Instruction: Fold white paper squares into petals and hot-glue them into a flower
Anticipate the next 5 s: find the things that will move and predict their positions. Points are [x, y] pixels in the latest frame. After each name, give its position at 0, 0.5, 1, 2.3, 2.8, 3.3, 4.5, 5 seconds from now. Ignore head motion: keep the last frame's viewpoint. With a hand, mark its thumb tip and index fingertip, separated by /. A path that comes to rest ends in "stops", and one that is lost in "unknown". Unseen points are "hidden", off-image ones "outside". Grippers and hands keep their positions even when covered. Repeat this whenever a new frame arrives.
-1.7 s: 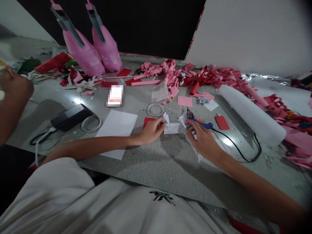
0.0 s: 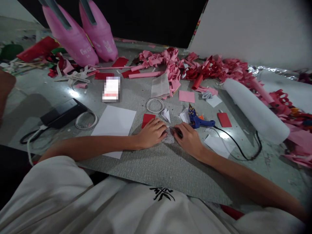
left hand: [167, 133]/[167, 131] [167, 132]/[167, 129] [167, 132]/[171, 126] [167, 134]/[171, 129] [168, 134]/[169, 132] [167, 134]/[168, 133] [166, 137]/[163, 136] [167, 136]/[169, 128]

